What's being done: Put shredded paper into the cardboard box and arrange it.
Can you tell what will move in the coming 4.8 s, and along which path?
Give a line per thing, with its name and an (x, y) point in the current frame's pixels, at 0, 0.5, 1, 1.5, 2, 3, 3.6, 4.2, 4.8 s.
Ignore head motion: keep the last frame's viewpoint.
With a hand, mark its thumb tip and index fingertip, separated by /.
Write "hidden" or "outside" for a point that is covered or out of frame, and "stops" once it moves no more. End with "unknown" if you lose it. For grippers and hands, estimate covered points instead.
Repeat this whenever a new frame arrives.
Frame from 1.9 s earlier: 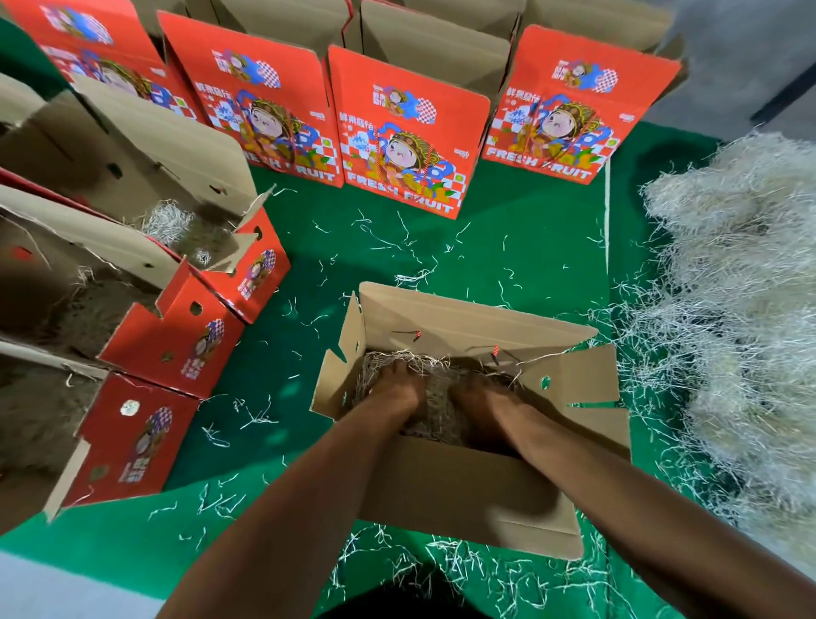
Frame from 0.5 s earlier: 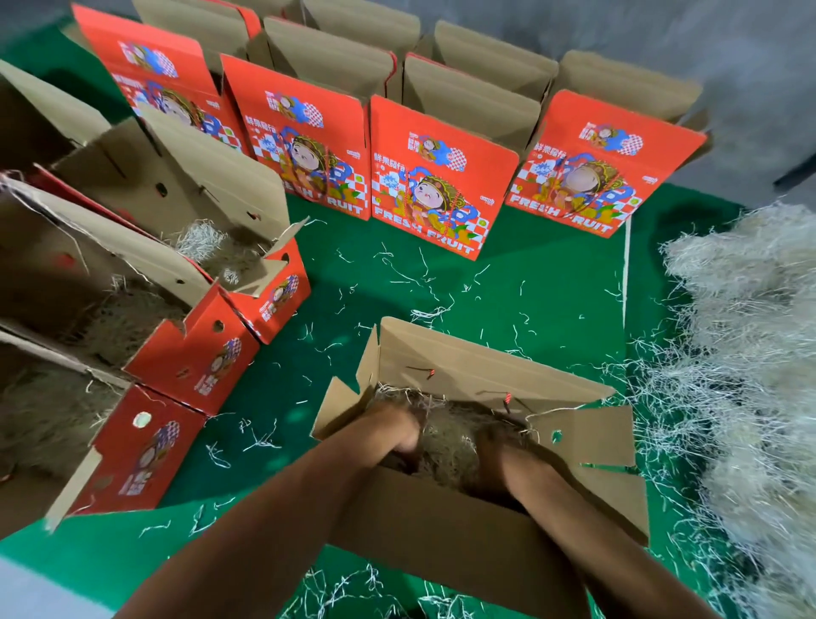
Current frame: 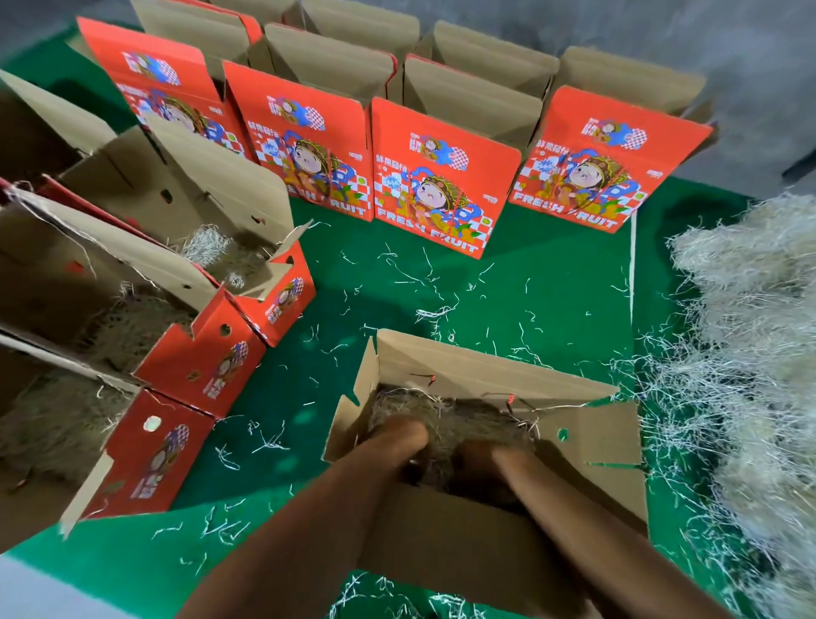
red cardboard fruit box: (482, 467) (482, 467) (482, 467) (488, 446) (495, 490) (493, 381) (383, 218) (240, 134) (157, 85)
bunch of shredded paper: (446, 431) (455, 438) (455, 439) (473, 433) (473, 433) (473, 433) (473, 433) hidden hidden
left hand: (417, 462)/(409, 465) (419, 450)/(410, 443) (415, 442)/(409, 432) (474, 402)/(460, 399) (578, 567)/(530, 490) (455, 355)/(478, 354) (346, 222)/(357, 222) (227, 146)/(223, 145) (227, 118)/(229, 119)
right hand: (455, 487)/(460, 479) (487, 461)/(487, 455) (487, 443)/(486, 438) (513, 413)/(531, 418) (595, 442)/(611, 417) (579, 378)/(607, 359) (466, 225)/(489, 191) (309, 151)/(320, 137) (250, 122)/(245, 128)

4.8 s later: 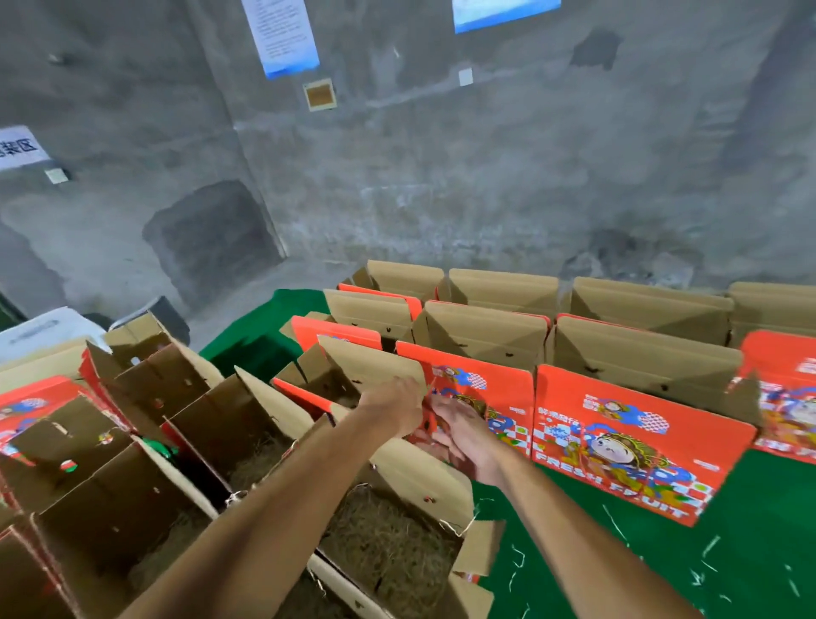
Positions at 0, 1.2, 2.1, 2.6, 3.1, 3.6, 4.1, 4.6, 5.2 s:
red cardboard fruit box: (357, 383) (383, 396) stops
red cardboard fruit box: (644, 424) outside outside outside outside outside outside outside outside
left hand: (410, 403)/(408, 398) outside outside outside outside outside unknown
right hand: (431, 405)/(423, 406) outside outside outside outside outside unknown

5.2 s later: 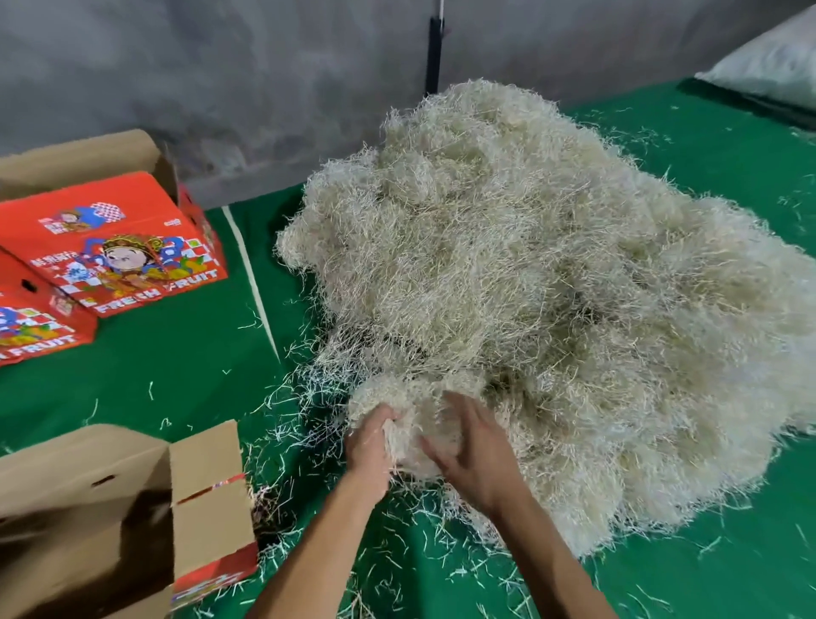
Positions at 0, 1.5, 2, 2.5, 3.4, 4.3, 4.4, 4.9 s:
bunch of shredded paper: (416, 419) hidden hidden (143, 432) outside outside outside outside
right hand: (420, 433)/(444, 390) (140, 358)/(100, 372) unknown

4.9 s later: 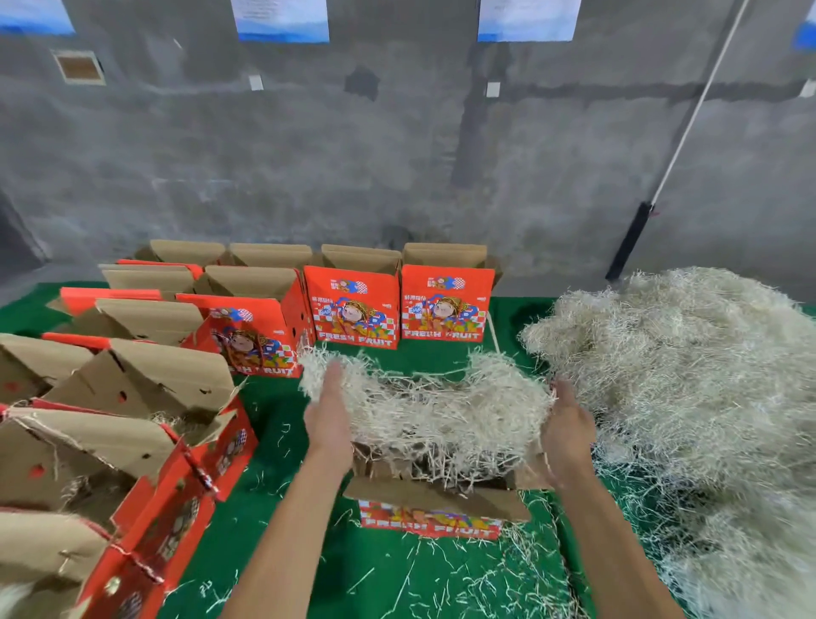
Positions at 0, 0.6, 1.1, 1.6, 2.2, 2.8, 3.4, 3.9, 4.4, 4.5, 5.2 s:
bunch of shredded paper: (440, 416) (446, 409) (433, 423) (430, 417) (450, 423) (444, 438) (462, 441) (460, 430) (447, 438) (443, 445) (433, 437)
left hand: (344, 357)/(332, 381) (403, 380)/(408, 397) (398, 367)/(405, 383) (363, 353)/(362, 375) (372, 366)/(382, 377) (395, 379)/(372, 395) (411, 412)/(408, 419) (406, 395)/(414, 420) (465, 414)/(433, 399) (418, 402)/(397, 399) (381, 390)/(356, 404)
right hand: (559, 374)/(536, 399) (500, 384)/(482, 399) (465, 408)/(458, 402) (513, 355)/(493, 378) (532, 357)/(501, 354) (527, 360)/(526, 401) (498, 371)/(516, 397) (519, 377)/(504, 391) (478, 380)/(465, 400) (506, 379)/(499, 408) (477, 396)/(487, 410)

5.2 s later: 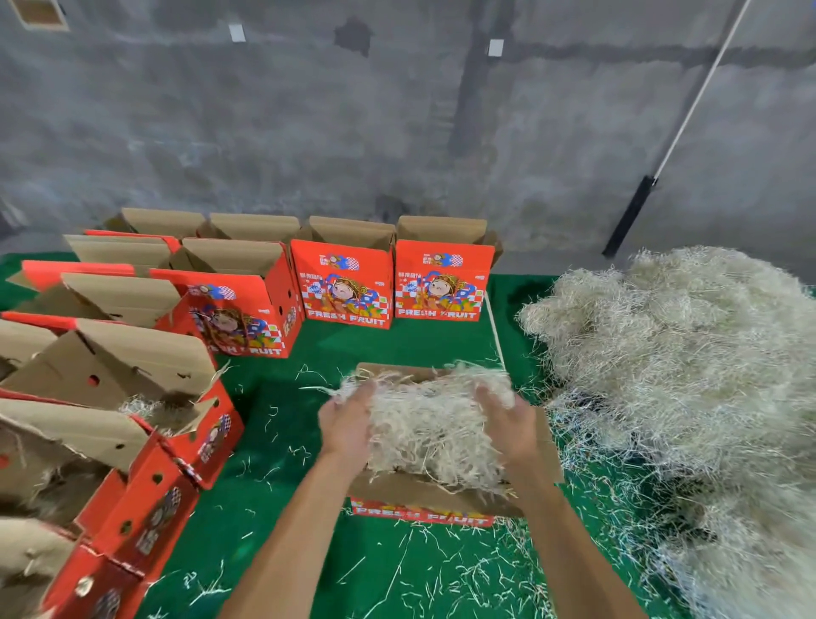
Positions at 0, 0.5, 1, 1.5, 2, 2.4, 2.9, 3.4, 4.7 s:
bunch of shredded paper: (428, 429) (433, 418) (433, 435) (432, 443) (427, 455) (435, 469) stops
left hand: (373, 379)/(346, 392) (465, 388)/(434, 394) (364, 384)/(364, 410) (398, 406)/(399, 412) (417, 453)/(419, 434) (400, 461)/(399, 466) (388, 458)/(394, 456) (405, 447)/(413, 444) (402, 488)/(403, 489)
right hand: (476, 387)/(486, 400) (471, 365)/(464, 367) (506, 375)/(497, 390) (458, 410)/(457, 410) (455, 471)/(449, 459) (439, 440)/(433, 440) (439, 475)/(427, 465) (458, 458)/(454, 463) (455, 506)/(451, 485)

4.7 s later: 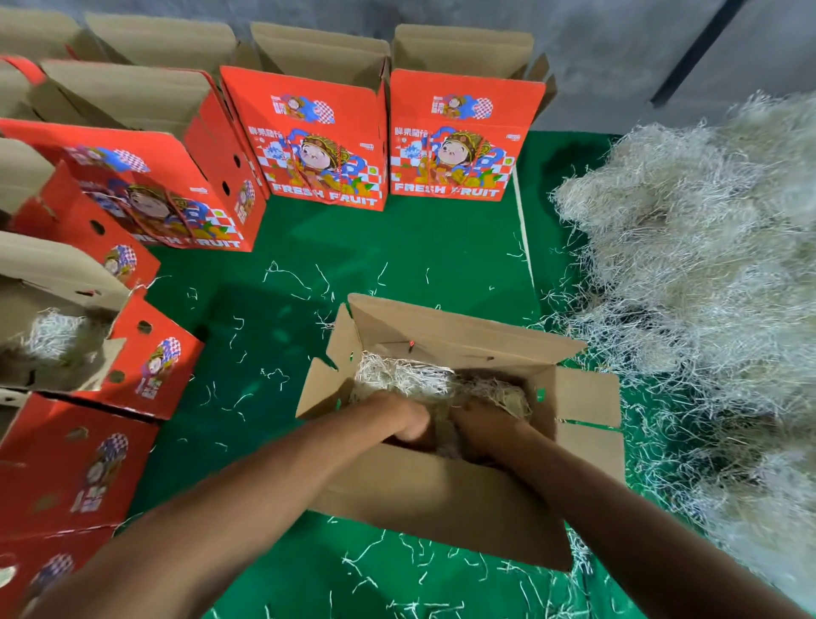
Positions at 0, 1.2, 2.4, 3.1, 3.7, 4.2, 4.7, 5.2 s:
bunch of shredded paper: (440, 398) (437, 407) (417, 407) (431, 400) (426, 403) (422, 406) (434, 419) (424, 409)
left hand: (400, 427)/(400, 423) (392, 431)/(409, 386) (468, 396)/(454, 383) (379, 414)/(380, 391) unknown
right hand: (463, 446)/(458, 417) (441, 428)/(466, 398) (470, 446)/(465, 427) (409, 423)/(382, 398) unknown

